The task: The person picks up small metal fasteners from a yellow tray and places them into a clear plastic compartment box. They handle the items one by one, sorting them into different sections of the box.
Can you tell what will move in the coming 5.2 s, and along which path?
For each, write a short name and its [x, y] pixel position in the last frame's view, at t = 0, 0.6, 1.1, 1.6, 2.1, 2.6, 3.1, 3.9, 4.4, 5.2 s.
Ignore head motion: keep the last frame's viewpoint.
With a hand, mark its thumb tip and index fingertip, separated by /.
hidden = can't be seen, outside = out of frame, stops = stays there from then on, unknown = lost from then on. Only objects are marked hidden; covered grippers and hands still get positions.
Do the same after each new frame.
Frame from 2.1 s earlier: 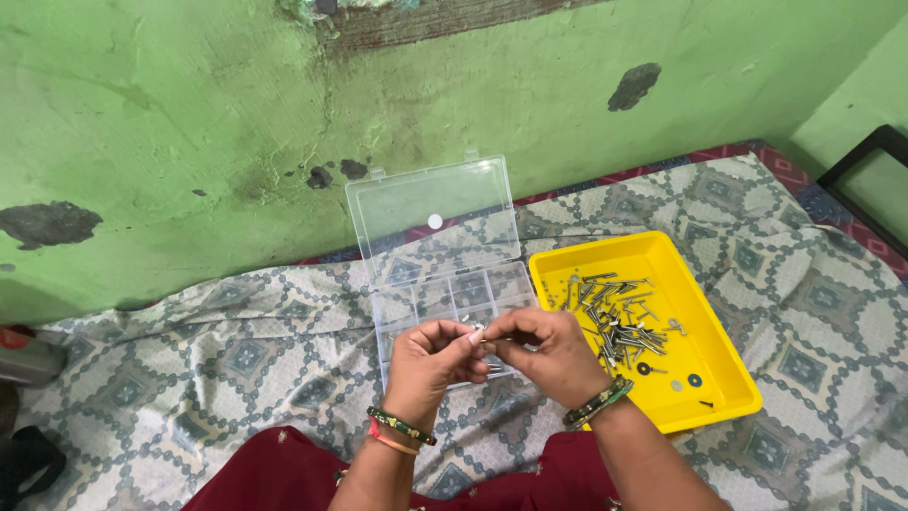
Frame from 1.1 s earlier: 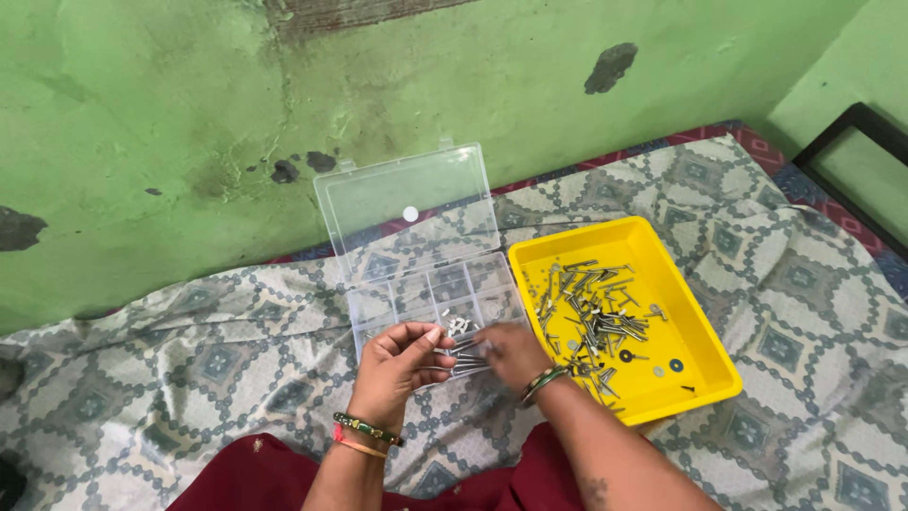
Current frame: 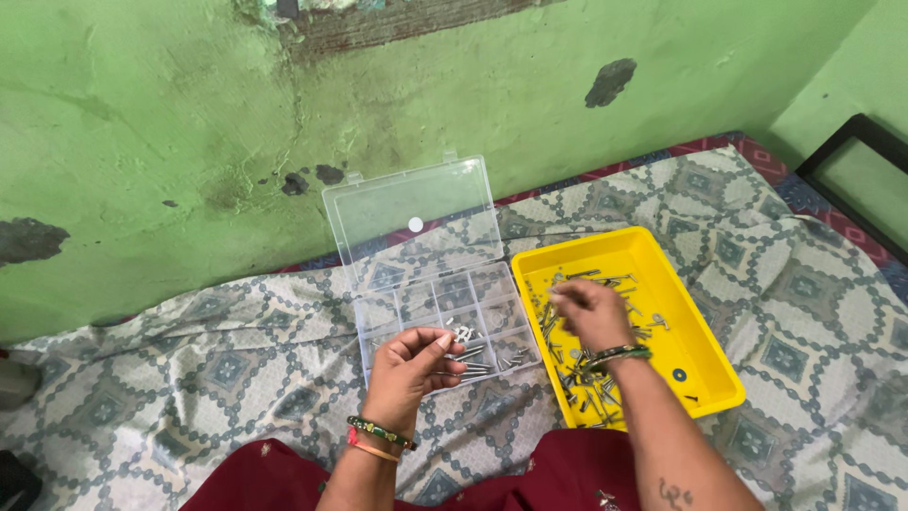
long silver bolt: hidden [457, 332] [468, 317] stops
left hand: [442, 338]/[450, 338] [444, 337]/[448, 327] [438, 330]/[446, 318] stops
right hand: [554, 300]/[553, 292] [471, 334]/[467, 323] [476, 323]/[477, 305] [481, 320]/[482, 297] [478, 321]/[479, 299] [475, 321]/[473, 308] [473, 323]/[471, 309] [469, 330]/[473, 303] [469, 328]/[473, 303] [475, 326]/[479, 299]

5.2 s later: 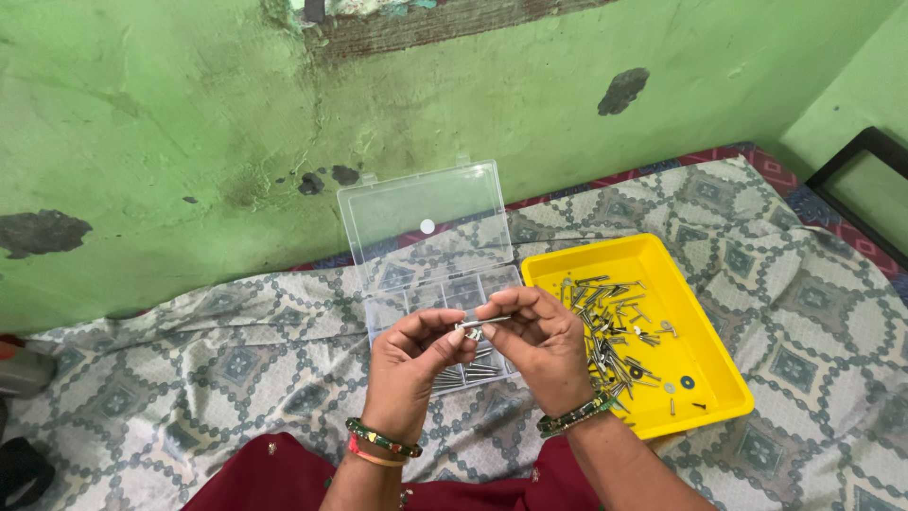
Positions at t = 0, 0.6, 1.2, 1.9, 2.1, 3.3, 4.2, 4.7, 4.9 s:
long silver bolt: [482, 322] [481, 322] [481, 325] [472, 333] [467, 346] hidden hidden hidden hidden
left hand: [455, 333]/[461, 315] [454, 332]/[459, 316] [445, 325]/[455, 318] [454, 335]/[458, 339] [454, 337]/[458, 345] [443, 343]/[451, 346] [465, 346]/[472, 351] stops
right hand: [492, 329]/[497, 301] [492, 329]/[497, 299] [488, 330]/[490, 308] [486, 333]/[484, 322] [478, 353]/[471, 342] [507, 364]/[490, 352] [600, 358]/[589, 355] [574, 374]/[588, 348] [582, 369]/[578, 356]

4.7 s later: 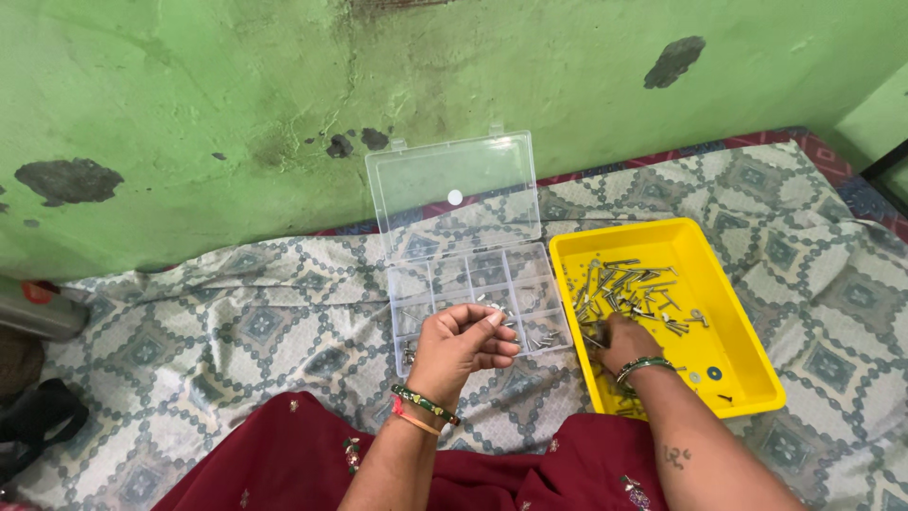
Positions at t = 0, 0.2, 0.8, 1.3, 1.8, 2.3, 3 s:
small dark metal screw: hidden hidden hidden [577, 324] [526, 334] [520, 315] [528, 313]
left hand: [494, 313]/[501, 318] [494, 314]/[501, 320] [492, 315]/[500, 319] [504, 318]/[510, 323] [512, 323]/[520, 327] [509, 319]/[519, 322] [516, 318]/[519, 316]
right hand: [596, 352]/[612, 328] [604, 348]/[600, 335] [630, 330]/[621, 328] [588, 310]/[575, 295] [537, 335]/[528, 326] [530, 315]/[525, 309] [540, 319]/[534, 306]

